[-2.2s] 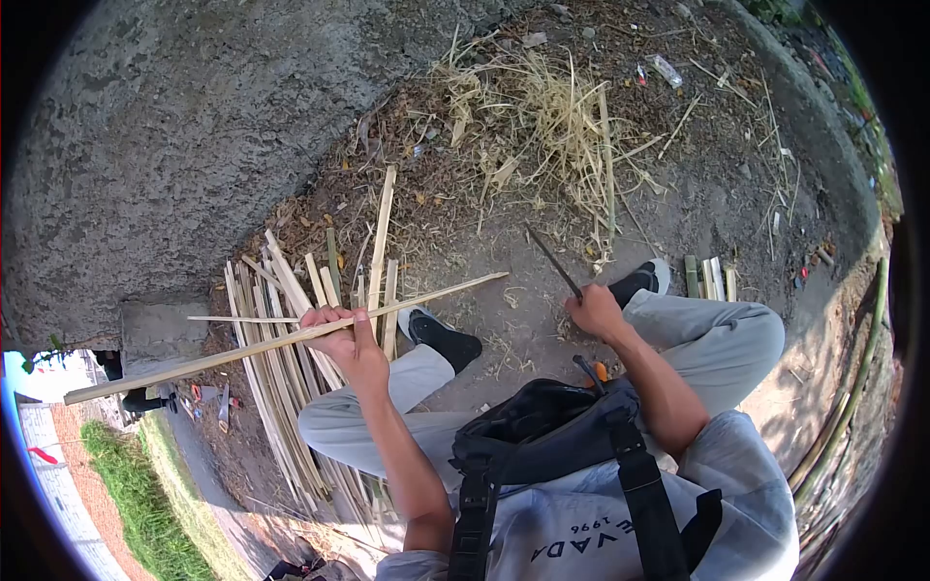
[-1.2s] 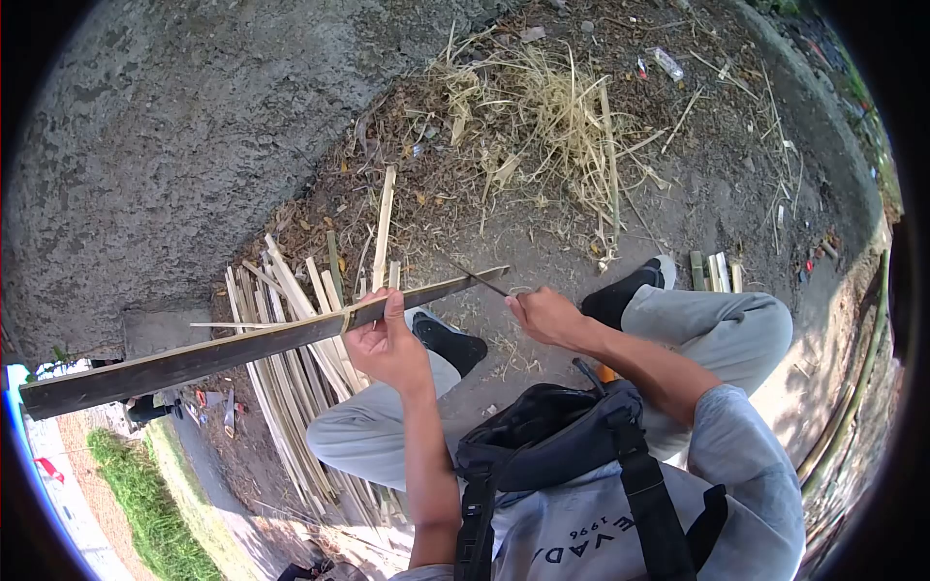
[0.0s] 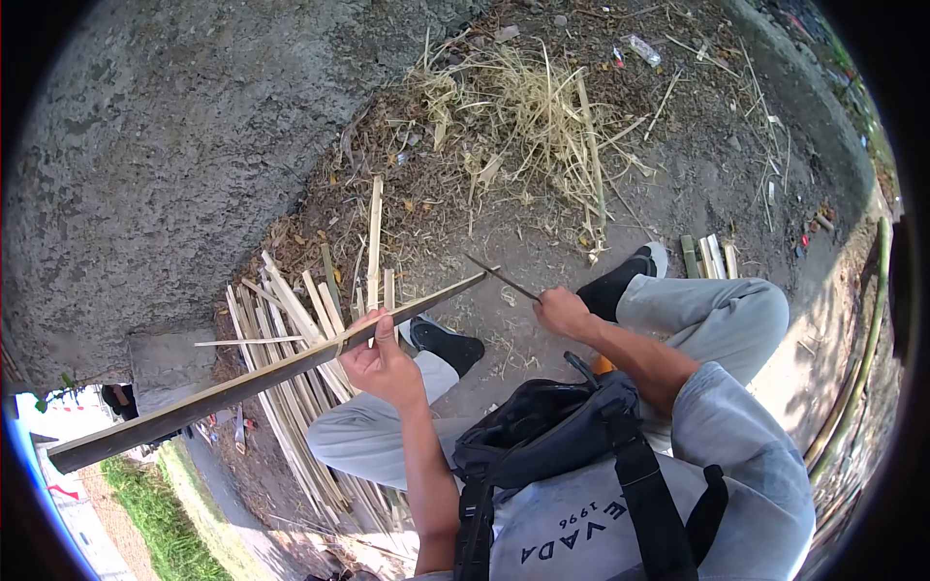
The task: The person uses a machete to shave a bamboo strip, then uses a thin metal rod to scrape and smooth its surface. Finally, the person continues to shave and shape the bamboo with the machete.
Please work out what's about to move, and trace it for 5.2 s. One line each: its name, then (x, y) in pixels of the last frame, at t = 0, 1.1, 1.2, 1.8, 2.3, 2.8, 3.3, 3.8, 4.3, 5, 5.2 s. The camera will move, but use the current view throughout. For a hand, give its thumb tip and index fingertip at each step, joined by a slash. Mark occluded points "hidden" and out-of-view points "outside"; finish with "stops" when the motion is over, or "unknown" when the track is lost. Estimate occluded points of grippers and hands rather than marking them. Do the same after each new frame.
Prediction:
machete with wooden handle: (514, 285) (582, 203) (605, 198) (718, 195) (729, 135) (670, 96) (591, 216) (562, 248) (575, 267) (565, 265) (543, 266)
bamboo strip with dark outer skin: (320, 353) (404, 290) (434, 279) (543, 230) (603, 165) (514, 156) (265, 225) (296, 265) (286, 280) (277, 301) (276, 299)
left hand: (382, 317)/(363, 319) (364, 300)/(367, 298) (383, 290)/(385, 289) (471, 266)/(481, 264) (492, 275)/(488, 268) (487, 215)/(483, 184) (312, 232)/(299, 213) (364, 268)/(352, 250) (250, 261)/(230, 239) (180, 283)/(223, 309) (201, 265)/(249, 304)
right hand: (535, 307)/(546, 311) (551, 257)/(548, 263) (565, 248)/(559, 252) (628, 196)/(645, 222) (605, 171)/(625, 205) (560, 179)/(589, 207) (574, 254)/(593, 268) (570, 287)/(587, 292) (577, 288)/(587, 285) (564, 285)/(576, 279) (541, 290)/(551, 287)

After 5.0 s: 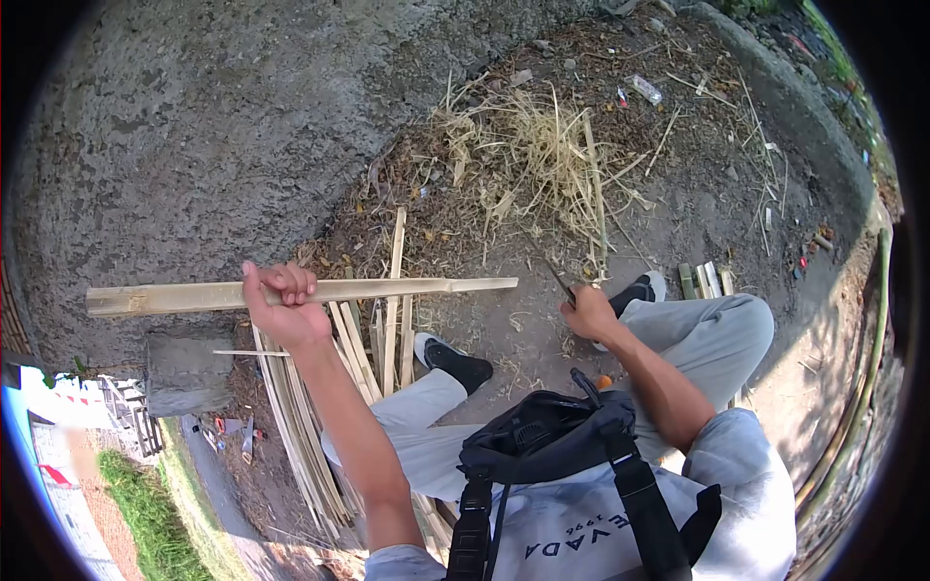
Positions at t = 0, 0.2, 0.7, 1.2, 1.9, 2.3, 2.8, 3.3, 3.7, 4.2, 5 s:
machete with wooden handle: (564, 288) (543, 286) (442, 283) (491, 284) (503, 291) (509, 293) (498, 289) (472, 291) (493, 286) stops
bamboo strip with dark outer skin: (320, 290) (322, 284) (334, 265) (345, 275) (357, 301) (365, 301) (374, 294) (376, 305) (380, 304) (373, 309) (370, 315)
left hand: (240, 266)/(274, 291) (266, 251)/(300, 286) (283, 232)/(325, 266) (282, 250)/(322, 282) (282, 286)/(328, 303) (291, 292)/(330, 306) (303, 280)/(343, 302) (300, 296)/(340, 317) (299, 295)/(341, 317) (301, 301)/(344, 323) (302, 312)/(342, 331)
right hand: (563, 305)/(575, 300) (540, 306)/(550, 305) (473, 305)/(477, 313) (497, 298)/(504, 312) (518, 298)/(500, 319) (519, 302)/(511, 321) (511, 300)/(508, 321) (494, 303)/(494, 327) stops

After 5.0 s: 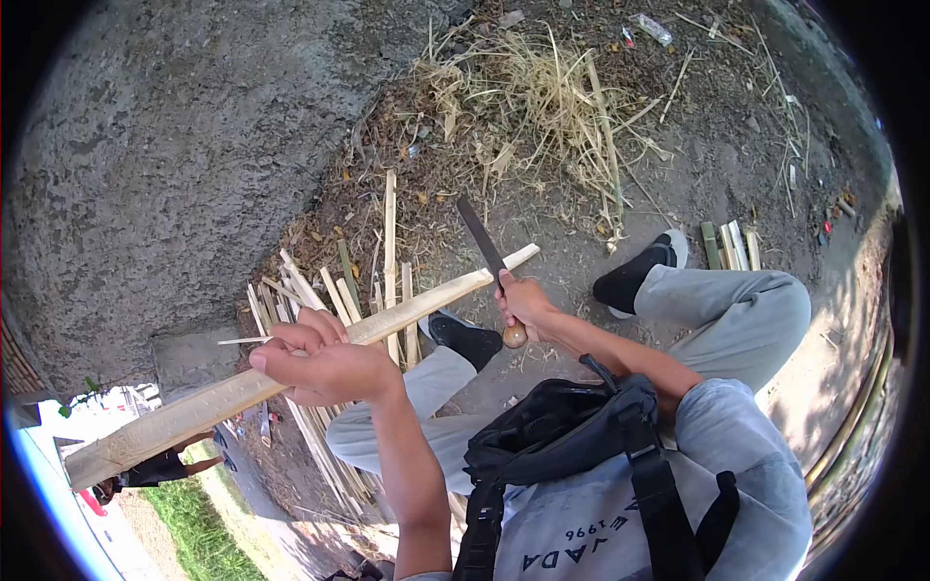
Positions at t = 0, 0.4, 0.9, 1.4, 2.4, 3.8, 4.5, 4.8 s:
machete with wooden handle: (493, 259) (481, 263) (476, 265) (470, 265) (484, 272) (493, 269) (477, 281) (474, 284)
bamboo strip with dark outer skin: (334, 341) (327, 348) (325, 342) (318, 347) (331, 370) (326, 373) (309, 359) (307, 363)
left hand: (250, 353)/(304, 364) (251, 352)/(310, 364) (251, 345)/(314, 356) (249, 340)/(310, 352) (263, 386)/(317, 385) (265, 381)/(319, 384) (254, 357)/(307, 372) (248, 355)/(297, 374)
right hand: (501, 275)/(500, 302) (497, 280)/(499, 307) (490, 282)/(493, 309) (483, 283)/(486, 310) (498, 288)/(501, 314) (499, 284)/(505, 306) (491, 297)/(502, 320) (489, 298)/(498, 320)

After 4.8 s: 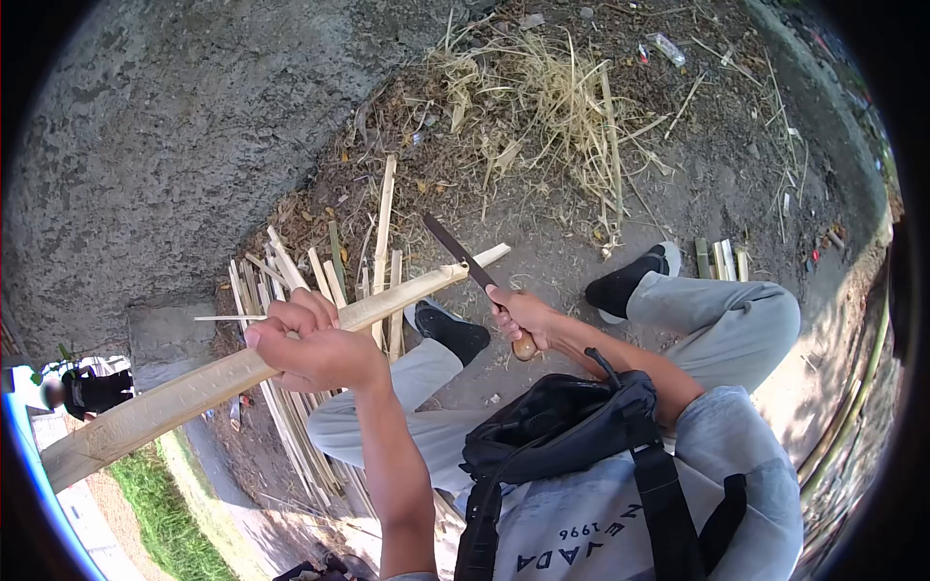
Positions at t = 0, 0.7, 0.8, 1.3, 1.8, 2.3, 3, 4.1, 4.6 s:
left hand: (247, 320)/(299, 346) (243, 308)/(296, 336) (237, 315)/(287, 342) (238, 339)/(286, 360) (242, 341)/(288, 362) (247, 331)/(292, 353) (233, 335)/(279, 355) (236, 320)/(283, 345) (246, 327)/(290, 351)
right hand: (490, 289)/(498, 312) (485, 290)/(489, 312) (488, 301)/(500, 325) (479, 290)/(486, 313) (471, 285)/(480, 310) (489, 283)/(494, 305) unknown

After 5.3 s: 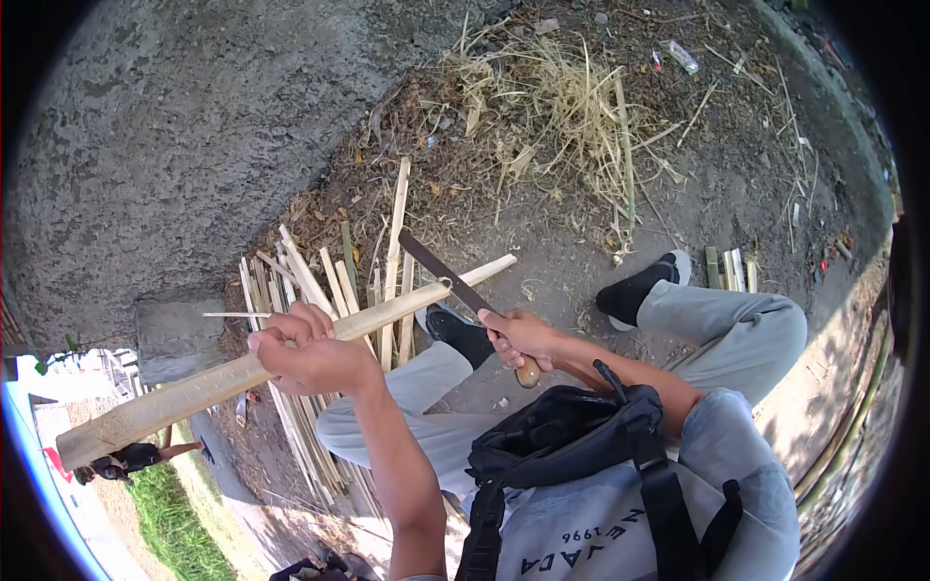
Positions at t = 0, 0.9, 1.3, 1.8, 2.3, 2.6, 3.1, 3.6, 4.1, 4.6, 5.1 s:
machete with wooden handle: (464, 293) (462, 282) (444, 302) (562, 221) (714, 168) (795, 177) (799, 192) (841, 195) (885, 268) hidden hidden
bamboo strip with dark outer skin: (312, 344) (308, 346) (309, 349) (352, 333) (506, 244) (630, 208) (617, 219) (679, 191) (709, 167) (817, 262) hidden
left hand: (250, 330)/(298, 356) (260, 322)/(309, 350) (257, 331)/(306, 353) (218, 431)/(244, 438) (314, 323)/(340, 303) (510, 251)/(525, 244) (537, 252)/(545, 261) (393, 319)/(403, 319) (447, 299)/(452, 292) (277, 436)/(301, 436) (352, 467)/(361, 463)
right hand: (485, 312)/(499, 336) (477, 297)/(487, 325) (473, 324)/(494, 348) (542, 247)/(547, 267) (634, 175)/(660, 194) (703, 176)/(722, 197) (724, 182)/(742, 204) (778, 169)/(791, 192) (858, 217)/(860, 239) (781, 351)/(777, 346) (684, 355)/(681, 345)

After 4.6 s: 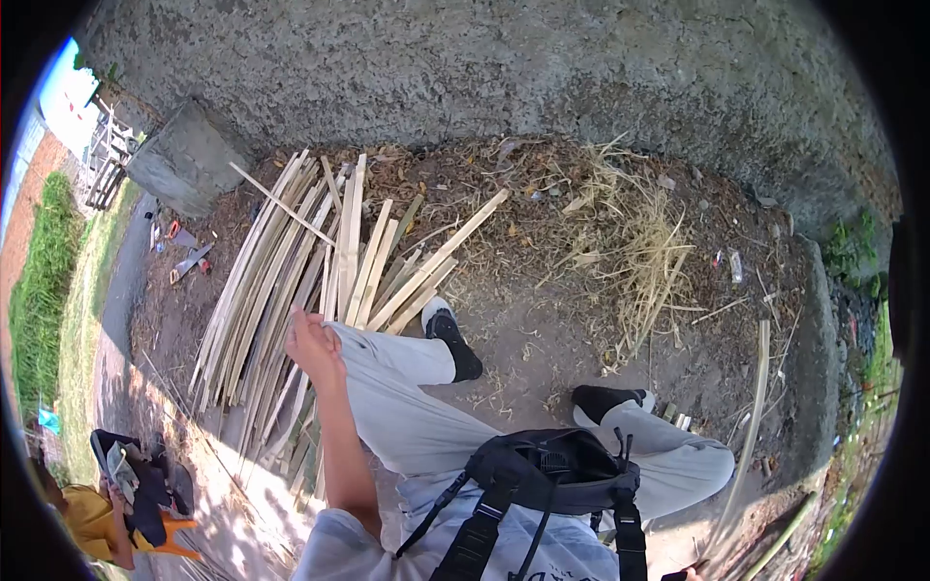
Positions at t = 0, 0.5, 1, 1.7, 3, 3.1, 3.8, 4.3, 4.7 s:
thin pale bamboo strip: hidden hidden hidden hidden hidden hidden hidden (296, 377) (221, 373)
left hand: (294, 306)/(317, 323) (292, 391)/(302, 393) (328, 395)/(334, 398) (299, 400)/(292, 401) (316, 380)/(314, 384) (319, 380)/(317, 384) (319, 381)/(318, 384) (304, 379)/(303, 382) (235, 380)/(234, 389)
right hand: (688, 504)/(686, 500) (615, 468)/(615, 461) (612, 474)/(613, 466) (632, 468)/(634, 462) (631, 477)/(633, 473) (629, 480)/(632, 476) (625, 482)/(627, 481) (622, 480)/(623, 482) (646, 539)/(643, 544)

